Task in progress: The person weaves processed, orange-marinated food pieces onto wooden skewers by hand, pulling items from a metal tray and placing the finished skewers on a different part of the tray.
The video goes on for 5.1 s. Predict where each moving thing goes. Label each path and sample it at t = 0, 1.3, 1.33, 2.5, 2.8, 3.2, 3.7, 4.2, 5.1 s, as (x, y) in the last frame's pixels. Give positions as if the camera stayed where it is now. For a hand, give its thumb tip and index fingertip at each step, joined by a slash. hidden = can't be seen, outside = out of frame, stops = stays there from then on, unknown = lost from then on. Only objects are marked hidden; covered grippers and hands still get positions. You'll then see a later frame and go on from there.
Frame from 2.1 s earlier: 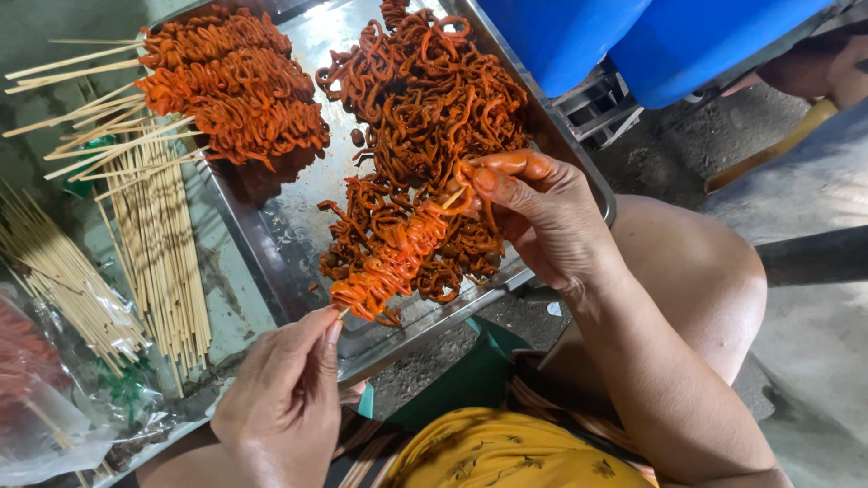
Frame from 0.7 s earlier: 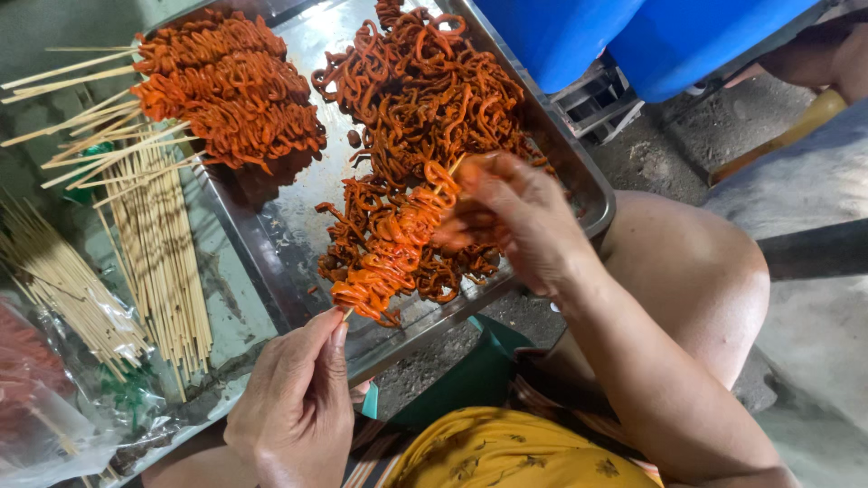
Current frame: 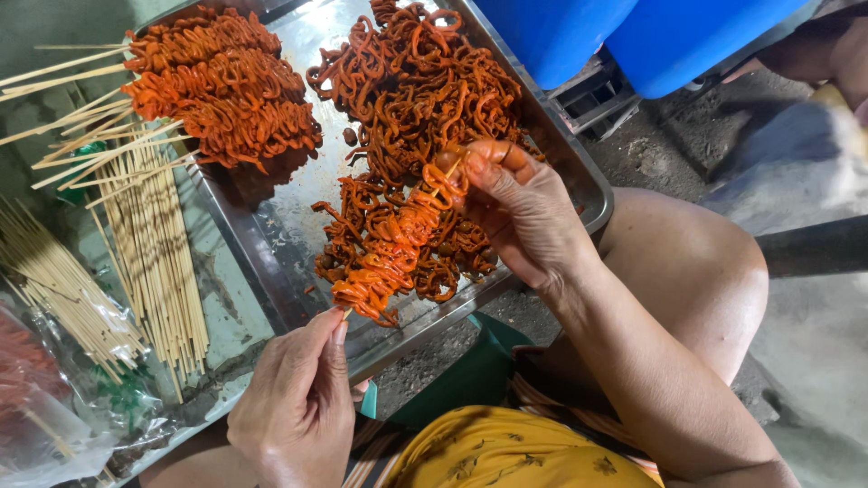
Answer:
wooden skewer woven with orange food: (399, 244) (390, 253) (391, 251) (388, 249) (391, 255) (375, 242) (396, 241) (391, 240) (384, 238)
left hand: (339, 324)/(330, 310) (322, 331)/(315, 311) (322, 332)/(314, 313) (321, 341)/(311, 321) (323, 348)/(311, 323) (318, 327)/(306, 310) (328, 322)/(318, 308) stops
right hand: (477, 162)/(469, 144) (476, 178)/(463, 156) (479, 174)/(460, 153) (475, 178)/(467, 162) (469, 192)/(462, 172) (483, 164)/(480, 161) (481, 168)/(466, 155) (472, 171)/(465, 156) (463, 181)/(414, 230)

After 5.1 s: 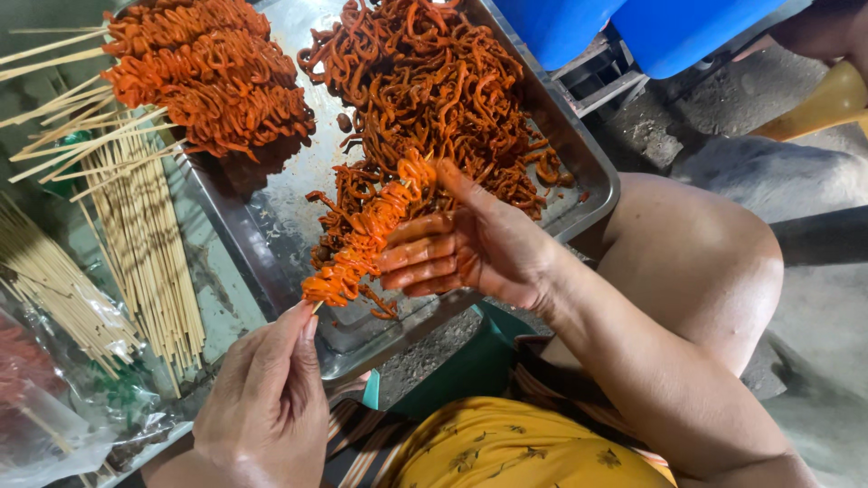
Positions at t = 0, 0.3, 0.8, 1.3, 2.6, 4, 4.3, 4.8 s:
right hand: (454, 169)/(404, 220) (456, 165)/(443, 156) (467, 152)/(445, 148) (467, 162)/(451, 154) (458, 173)/(450, 150) (473, 163)/(469, 143) (470, 166)/(467, 144) (465, 168)/(455, 152)

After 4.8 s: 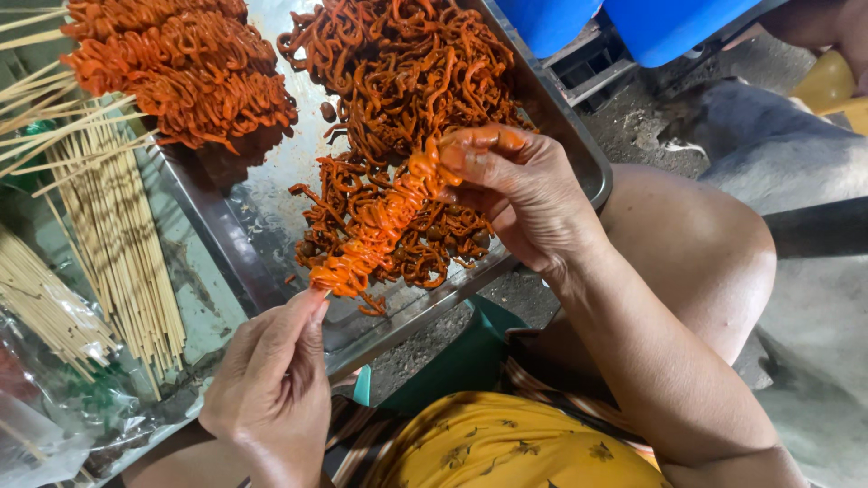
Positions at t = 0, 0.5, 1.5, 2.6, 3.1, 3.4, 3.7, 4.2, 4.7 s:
wooden skewer woven with orange food: (384, 224) (383, 225) (266, 188) (260, 196) stops
left hand: (317, 301)/(301, 290) (321, 295)/(310, 283) (214, 290)/(198, 291) (214, 300)/(196, 295) (212, 299)/(191, 294) (214, 300)/(195, 294) (203, 303)/(185, 298) stops
right hand: (467, 157)/(457, 141) (448, 176)/(434, 136) (460, 225)/(456, 214) (408, 206)/(409, 194) (427, 197)/(420, 177) (419, 220)/(416, 203) (448, 195)/(432, 182) (465, 152)/(462, 138) (470, 173)/(465, 154)

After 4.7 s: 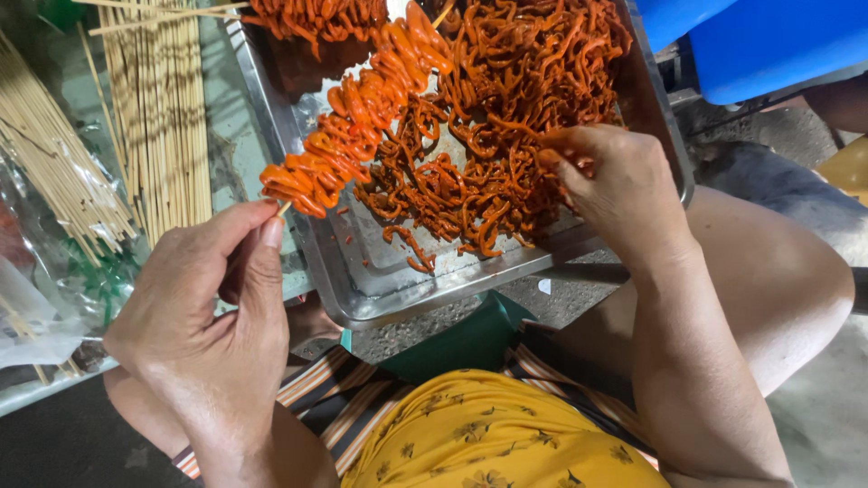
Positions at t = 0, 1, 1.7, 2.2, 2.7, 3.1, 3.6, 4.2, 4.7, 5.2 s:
wooden skewer woven with orange food: (358, 115) (355, 115) (356, 117) (362, 116) (352, 118) (358, 123) (376, 145) (385, 149) (402, 174) (447, 203)
long orange marinated food strand: hidden hidden hidden (463, 113) (472, 138) (481, 193) (524, 146) (493, 190) (504, 185) (528, 159)
left hand: (273, 211)/(258, 202) (269, 215)/(252, 207) (269, 213)/(256, 208) (277, 215)/(262, 203) (266, 220)/(249, 207) (270, 222)/(254, 207) (286, 233)/(272, 219) (297, 235)/(280, 215) (311, 245)/(301, 222) (351, 258)/(347, 237)
right hand: (546, 155)/(544, 135) (478, 171)/(475, 158) (477, 186)/(468, 172) (458, 137)/(461, 121) (501, 191)/(496, 168) (511, 280)/(503, 271) (557, 173)/(561, 153) (506, 210)/(495, 218) (522, 168)/(502, 144) (557, 142)/(545, 121)

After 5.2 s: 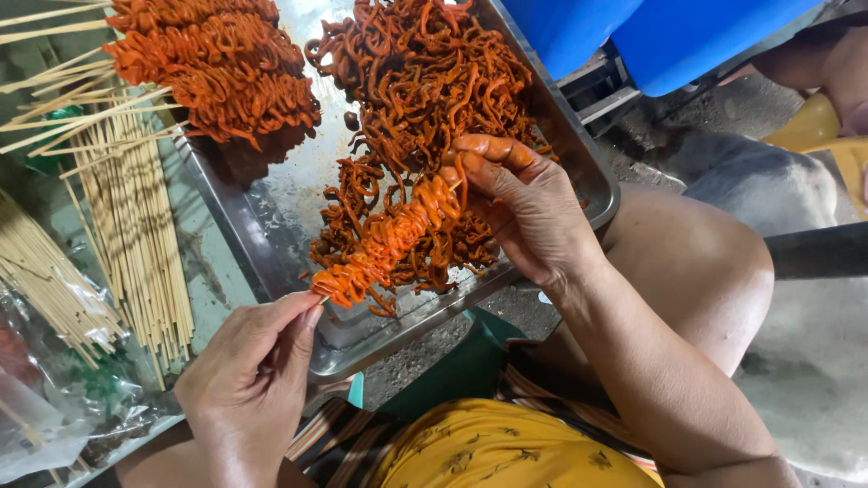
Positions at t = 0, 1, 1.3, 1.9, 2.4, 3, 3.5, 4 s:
wooden skewer woven with orange food: (389, 239) (382, 232) (378, 232) (384, 227) (376, 221) (387, 220) (387, 222) (380, 227)
long orange marinated food strand: (460, 183) (450, 178) (448, 177) (447, 172) (432, 162) (444, 163) (444, 163) (442, 172)
right hand: (479, 164)/(468, 147) (478, 169)/(471, 150) (475, 172)/(469, 151) (470, 170)/(463, 160) (481, 151)/(465, 179) (483, 163)/(474, 143) (477, 173)/(464, 152) (471, 188)/(458, 166)

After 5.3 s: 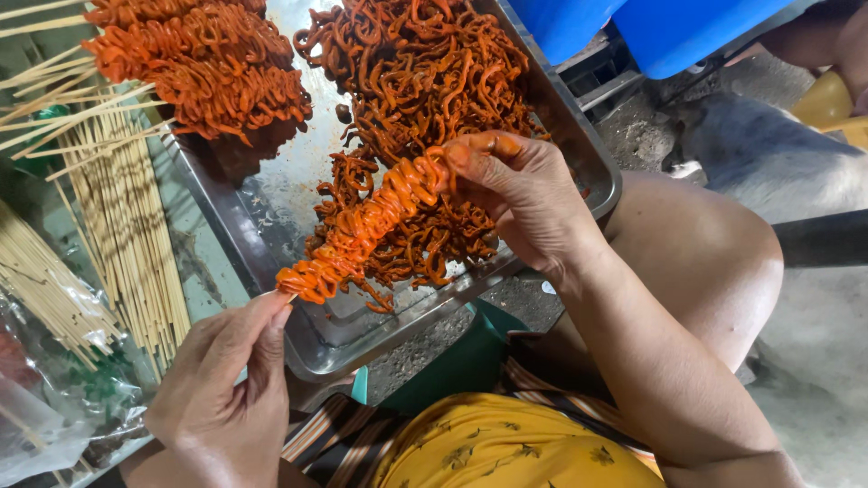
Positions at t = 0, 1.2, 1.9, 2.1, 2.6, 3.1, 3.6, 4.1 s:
wooden skewer woven with orange food: (366, 225) (374, 229) (363, 215) (372, 215) (338, 185) (220, 92) (215, 52) (215, 52)
left hand: (279, 303)/(262, 291) (289, 296)/(274, 277) (290, 287)/(276, 273) (298, 287)/(285, 275) (283, 272)/(269, 263) (136, 152)/(141, 133) (209, 227)/(209, 191) (409, 380)/(401, 359)
right hand: (466, 156)/(454, 149) (466, 172)/(460, 154) (457, 185)/(442, 169) (463, 192)/(459, 184) (445, 235)/(428, 199) (438, 321)/(424, 292) (457, 318)/(443, 291) (512, 333)/(489, 299)

